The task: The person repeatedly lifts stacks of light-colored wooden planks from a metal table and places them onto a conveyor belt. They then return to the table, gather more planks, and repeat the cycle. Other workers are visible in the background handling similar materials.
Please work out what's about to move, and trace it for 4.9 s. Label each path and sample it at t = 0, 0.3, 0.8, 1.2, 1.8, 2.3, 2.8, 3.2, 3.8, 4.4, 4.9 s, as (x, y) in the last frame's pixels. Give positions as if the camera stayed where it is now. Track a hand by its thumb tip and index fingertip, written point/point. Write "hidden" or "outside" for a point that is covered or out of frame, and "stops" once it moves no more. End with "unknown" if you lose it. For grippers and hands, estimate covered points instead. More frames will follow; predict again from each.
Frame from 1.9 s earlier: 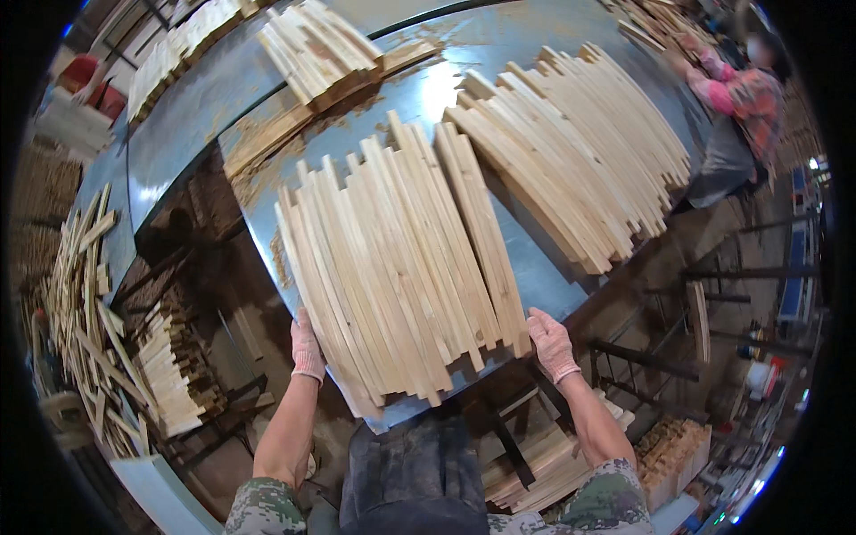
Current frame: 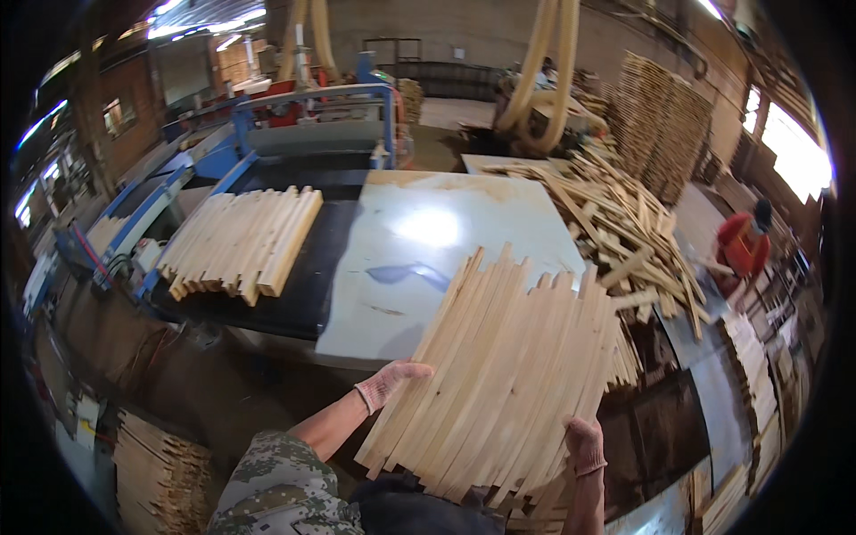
bundle of pale wooden strips: (498, 377) (423, 347) (413, 282) (367, 251) (347, 242) (368, 242) (395, 240) (395, 234) (396, 238) (384, 241) (376, 256)
left hand: (429, 371)/(441, 369) (360, 329)/(369, 334) (366, 257)/(344, 272) (330, 258)/(304, 246) (321, 258)/(312, 248) (319, 260)/(309, 246) (318, 261)/(310, 245) (252, 269)/(251, 248) (140, 264)/(125, 252) (162, 270)/(177, 268) (264, 299)/(282, 290)
right hand: (577, 421)/(575, 399) (505, 355)/(502, 347) (484, 279)/(482, 283) (429, 248)/(426, 255) (377, 231)/(396, 213) (338, 233)/(343, 219) (350, 236)/(352, 219) (344, 253)/(356, 237) (375, 260)/(382, 234) (354, 271)/(372, 245) (358, 360)/(367, 359)

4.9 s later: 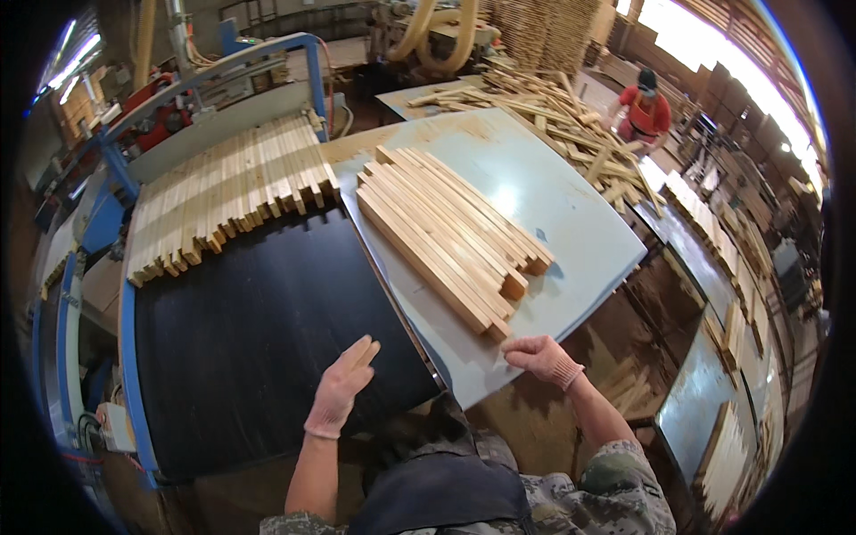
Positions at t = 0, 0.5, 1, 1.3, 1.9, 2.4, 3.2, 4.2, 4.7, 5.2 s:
left hand: (368, 369)/(367, 341) (433, 271)/(390, 251) (428, 263)/(383, 248) (426, 275)/(381, 262) (435, 288)/(392, 268) (441, 278)/(399, 261) (443, 274)/(400, 255) (440, 283)/(397, 262) stops
right hand: (506, 358)/(502, 351) (480, 334)/(472, 334) (499, 206)/(497, 211) (492, 225)/(491, 240) (483, 229)/(488, 234) (484, 225)/(487, 229) (484, 215)/(486, 226) (485, 222)/(492, 232) stops

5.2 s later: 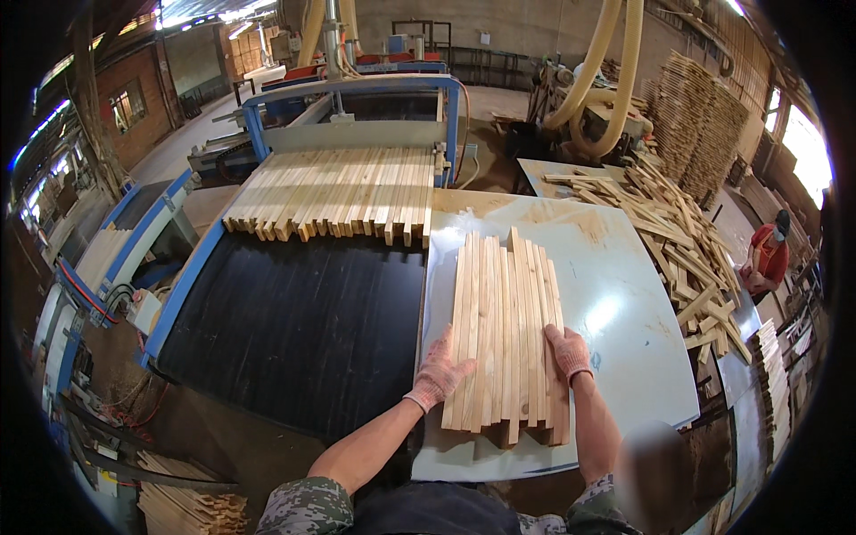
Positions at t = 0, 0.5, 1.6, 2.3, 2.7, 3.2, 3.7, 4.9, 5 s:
bundle of pale wooden strips: (506, 334) (507, 336) (507, 337) (506, 336) (505, 336) (483, 337) (258, 310) (239, 293) (239, 293)
left hand: (473, 364)/(446, 326) (473, 364)/(445, 327) (470, 362)/(443, 327) (473, 362)/(446, 325) (474, 363)/(449, 327) (473, 349)/(440, 319) (283, 333)/(271, 304) (326, 330)/(338, 317) (409, 397)/(426, 387)
right hand: (551, 326)/(555, 334) (549, 326)/(553, 335) (550, 326)/(554, 334) (551, 326)/(556, 335) (552, 326)/(555, 339) (537, 331)/(543, 337) (345, 325)/(358, 329) (374, 467)/(365, 448) (430, 489)/(419, 482)

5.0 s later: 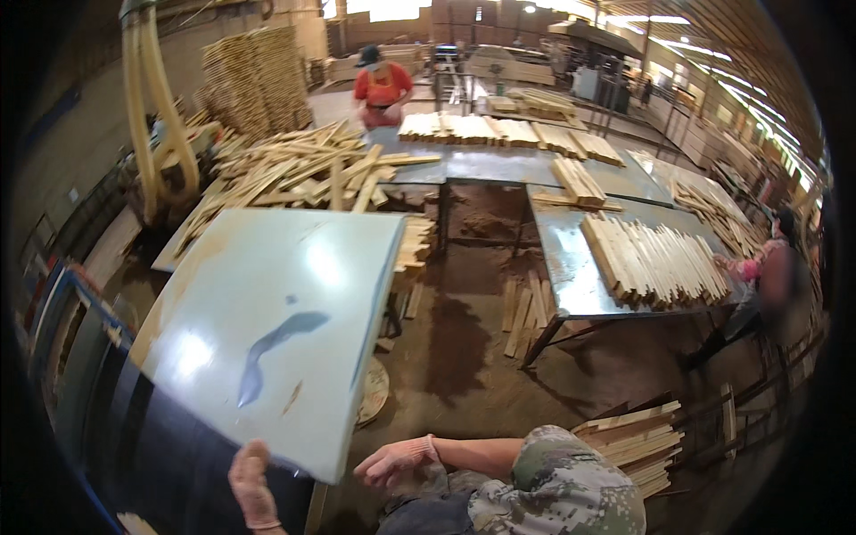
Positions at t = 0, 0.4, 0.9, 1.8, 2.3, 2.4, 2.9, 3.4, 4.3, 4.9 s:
bundle of wooden strips with one protruding: (475, 130) (475, 130) (475, 130) (475, 130) (475, 130) (475, 130) (475, 130) (487, 133) (493, 141) (496, 160)
left hand: (252, 464)/(252, 448) (436, 376)/(436, 371) (449, 283)/(449, 286) (441, 252)/(442, 257) (463, 191)/(462, 198) (465, 187)/(464, 194) (473, 156)/(463, 164) (465, 149)/(461, 150) (464, 163)/(461, 164) (464, 191)/(459, 191)
right hand: (368, 474)/(363, 481) (511, 393)/(518, 398) (527, 375)/(528, 387) (519, 251)/(519, 252) (508, 206)/(508, 210) (508, 194)/(510, 197) (504, 160)/(516, 163) (507, 149)/(522, 145) (514, 162)/(527, 157) (525, 191)/(537, 189)

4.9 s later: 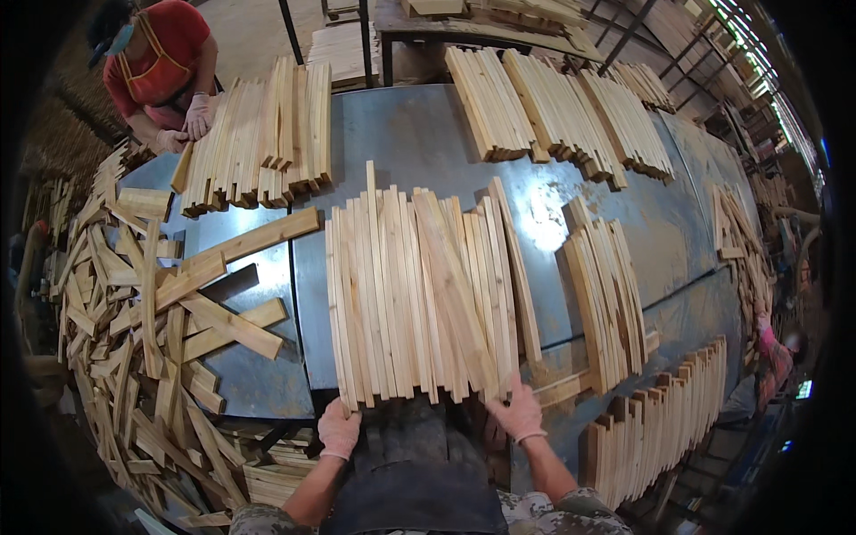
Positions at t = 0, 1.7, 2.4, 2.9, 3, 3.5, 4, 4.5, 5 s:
bundle of wooden strips with one protruding: (421, 297) (436, 297) (432, 296) (429, 315) (428, 326) (398, 393) outside outside outside
single flat wooden plank: (455, 292) (580, 304) (577, 317) (577, 317) (577, 317) hidden hidden hidden hidden
left hand: (359, 415)/(348, 402) (367, 337)/(337, 318) (342, 307)/(323, 293) (361, 320)/(361, 309) (363, 332)/(364, 318) (344, 413)/(343, 388) outside outside unknown
right hand: (493, 402)/(520, 370) (582, 337)/(587, 335) (510, 300)/(525, 281) (510, 333)/(511, 326) (511, 339)/(511, 332) (517, 353)/(503, 344) (346, 475)/(319, 437) outside outside

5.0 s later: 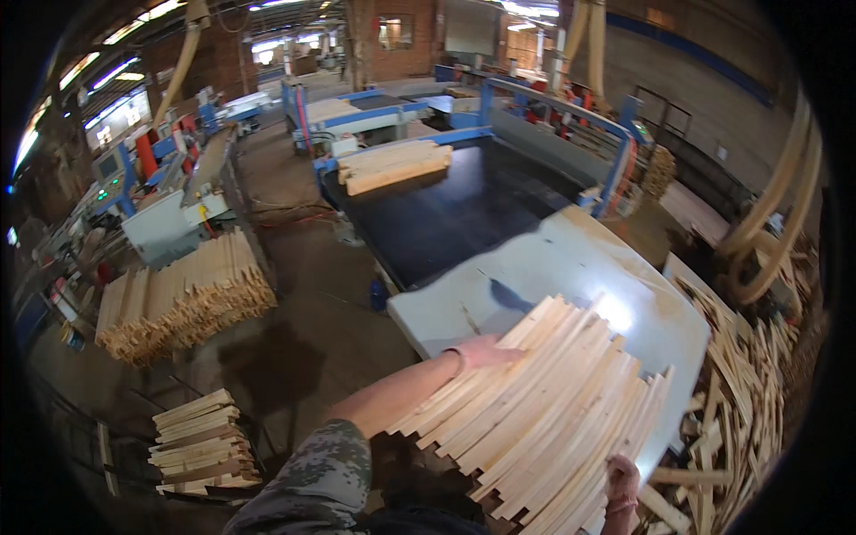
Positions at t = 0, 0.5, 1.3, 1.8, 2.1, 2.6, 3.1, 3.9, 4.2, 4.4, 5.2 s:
bundle of wooden strips with one protruding: (535, 421) (505, 309) (436, 216) (440, 215) stops
left hand: (523, 356)/(506, 347) (488, 260)/(469, 239) (422, 190)/(415, 174) (428, 187)/(428, 177) (449, 246)/(462, 268) (424, 409)/(421, 409) (453, 476)/(447, 471) outside outside outside unknown
right hand: (621, 458)/(615, 458) (569, 344)/(564, 347) (470, 235)/(475, 250) (437, 250)/(445, 254) (383, 325)/(385, 321) (318, 481)/(317, 479) (300, 493)/(296, 489) unknown

